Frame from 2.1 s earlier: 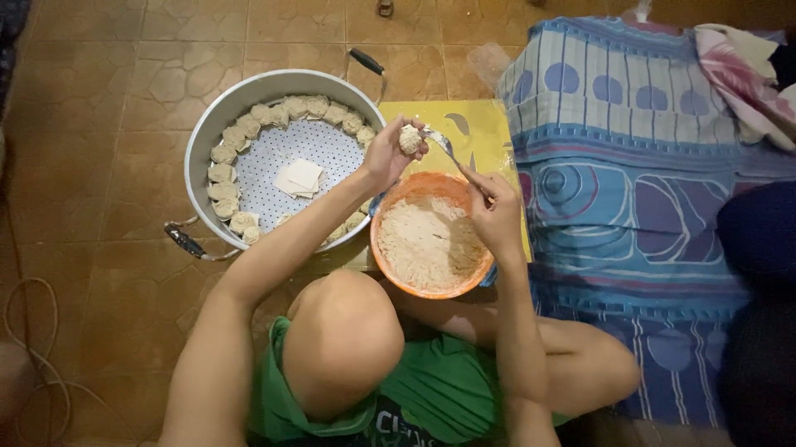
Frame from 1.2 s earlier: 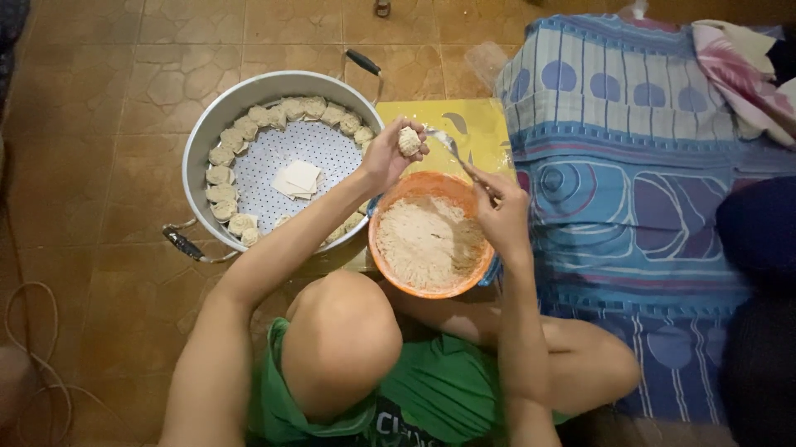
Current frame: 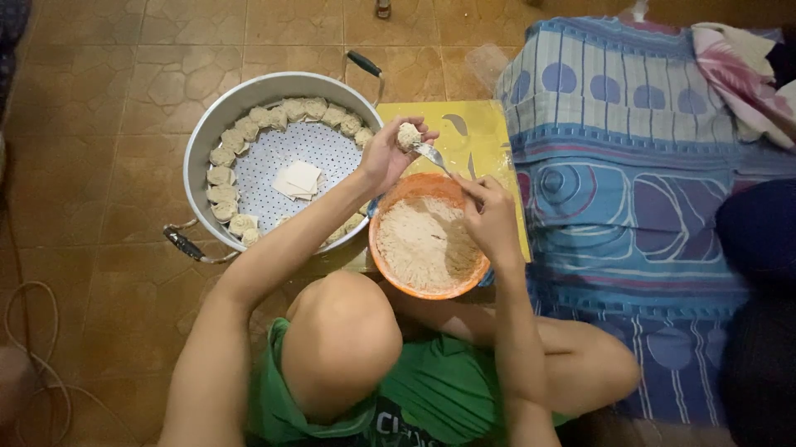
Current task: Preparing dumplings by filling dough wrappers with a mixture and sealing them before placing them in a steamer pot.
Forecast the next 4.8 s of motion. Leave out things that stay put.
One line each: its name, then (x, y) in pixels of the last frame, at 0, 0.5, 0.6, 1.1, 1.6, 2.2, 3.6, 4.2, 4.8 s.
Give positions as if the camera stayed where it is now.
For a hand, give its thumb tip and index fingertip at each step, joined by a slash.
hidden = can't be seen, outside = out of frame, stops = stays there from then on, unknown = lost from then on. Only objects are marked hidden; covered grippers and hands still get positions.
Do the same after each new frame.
left hand: (396, 114)/(418, 116) (395, 121)/(404, 104) (397, 123)/(406, 101) (388, 112)/(410, 123) (388, 111)/(409, 127) (390, 107)/(403, 112) (389, 108)/(412, 119) (391, 109)/(405, 120) (390, 111)/(410, 128)

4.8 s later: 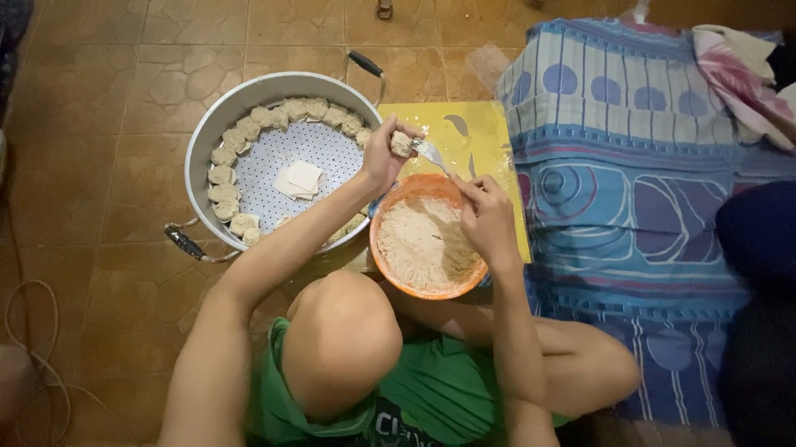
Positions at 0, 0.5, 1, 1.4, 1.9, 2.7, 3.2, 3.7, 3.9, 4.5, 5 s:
left hand: (391, 113)/(411, 130) (390, 114)/(410, 131) (385, 114)/(408, 134) (380, 111)/(404, 133) (380, 108)/(407, 135) (385, 106)/(415, 115) (396, 114)/(415, 122) stops

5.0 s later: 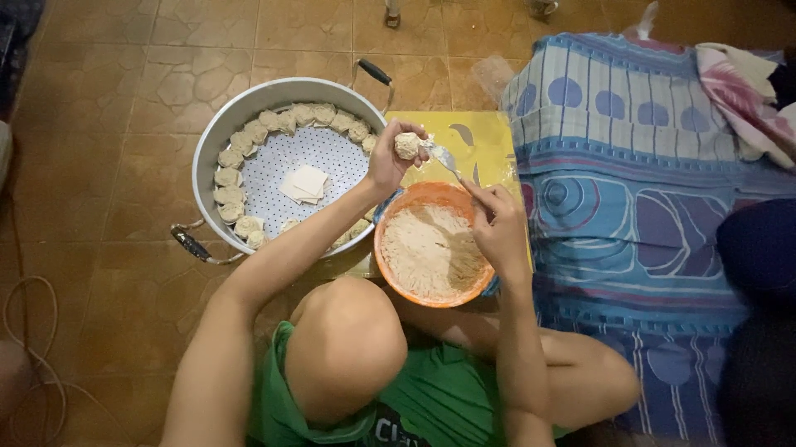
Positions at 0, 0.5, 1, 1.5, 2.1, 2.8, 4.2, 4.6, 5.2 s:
metal fork: (455, 174) (447, 176) (458, 170) (453, 176) (474, 163) (472, 160) (467, 163) stops
filled dumpling: (407, 145) (407, 146) (408, 147) (417, 152) (383, 111) hidden (279, 215) (273, 217) (274, 222)
left hand: (392, 118)/(420, 127) (394, 118)/(419, 128) (398, 117)/(422, 130) (398, 116)/(435, 139) (393, 111)/(395, 100) (317, 206)/(324, 197) (266, 213)/(280, 209) (261, 211)/(274, 210) (261, 217)/(279, 217)
right hand: (476, 197)/(462, 180) (466, 200)/(452, 183) (479, 194)/(465, 176) (477, 197)/(457, 178) (490, 195)/(480, 172) (492, 186)/(482, 168) stops

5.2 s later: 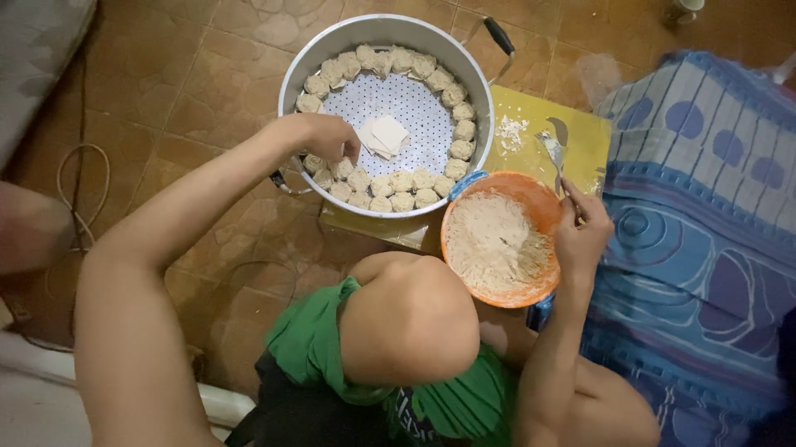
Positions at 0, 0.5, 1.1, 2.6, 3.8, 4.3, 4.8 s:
metal fork: (560, 171) (560, 171) (559, 171) (569, 173) (541, 238) (536, 231) (533, 226)
square dough wrapper: hidden (394, 135) (393, 138) (490, 106) (508, 160) (512, 159) (504, 155)
left hand: (332, 159)/(348, 164) (390, 140)/(395, 125) (390, 141)/(391, 126) (493, 101)/(512, 93) (509, 156)/(534, 137) (512, 155)/(537, 134) (505, 145)/(525, 127)
right hand: (574, 195)/(570, 179) (572, 196)/(568, 178) (573, 196)/(569, 178) (568, 202)/(574, 183) (554, 244)/(556, 251) (546, 237)/(552, 241) (546, 237)/(547, 233)

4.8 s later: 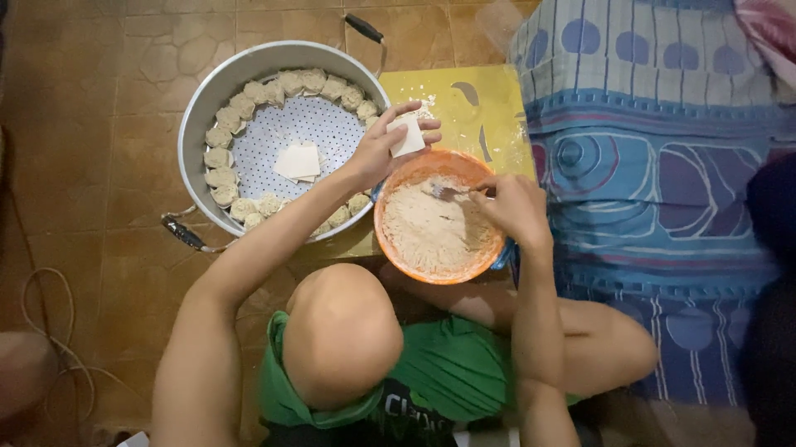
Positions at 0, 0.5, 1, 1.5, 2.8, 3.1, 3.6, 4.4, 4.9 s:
metal fork: (463, 191) (473, 159) (435, 155) (439, 152) (491, 130) (506, 116) (493, 146) (471, 150) (470, 155)
orange bowl of filling: (439, 216) (439, 216) (439, 216) (439, 216) (447, 207) (455, 187) (449, 190) stops
left hand: (403, 125)/(416, 101) (393, 108)/(419, 104) (394, 113)/(416, 98) (403, 124)/(406, 88) (411, 126)/(418, 109) (408, 129)/(414, 112) (408, 130)/(419, 114) (414, 140)/(427, 119) (408, 139)/(422, 117)
right hand: (477, 198)/(479, 193) (488, 172)/(480, 161) (458, 175)/(443, 160) (468, 174)/(449, 157) (491, 167)/(499, 161) (500, 143)/(507, 134) (513, 149)/(516, 143) (488, 145)/(494, 145) (491, 146)/(499, 167)

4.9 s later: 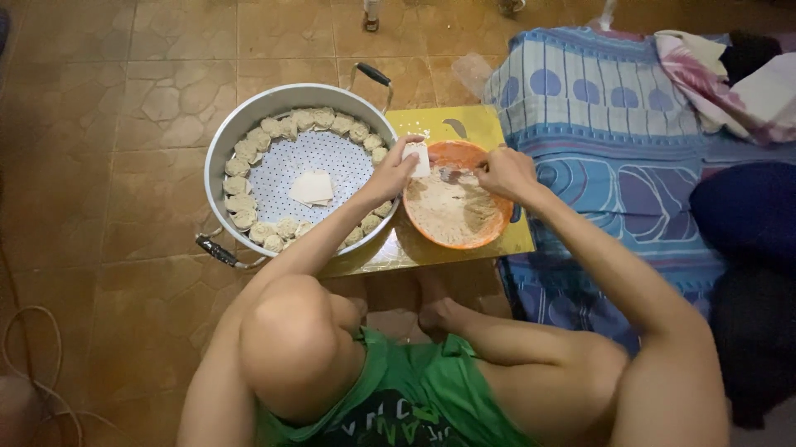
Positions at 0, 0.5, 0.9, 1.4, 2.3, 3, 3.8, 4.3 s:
metal fork: (468, 173) (465, 171) (468, 158) (453, 165) (448, 174) stops
square dough wrapper: (417, 160) (408, 157) (408, 157) (410, 157) (411, 155) (405, 145) stops
left hand: (420, 156)/(430, 139) (412, 151)/(419, 129) (407, 150)/(413, 132) (407, 149)/(412, 128) (409, 149)/(415, 128) (409, 147)/(410, 121) stops
right hand: (485, 164)/(493, 181) (483, 172)/(480, 171) (491, 167)/(484, 159) (470, 177)/(461, 166) (464, 189)/(451, 172) (476, 192)/(455, 173) (476, 187)/(453, 168) (472, 193)/(452, 174)

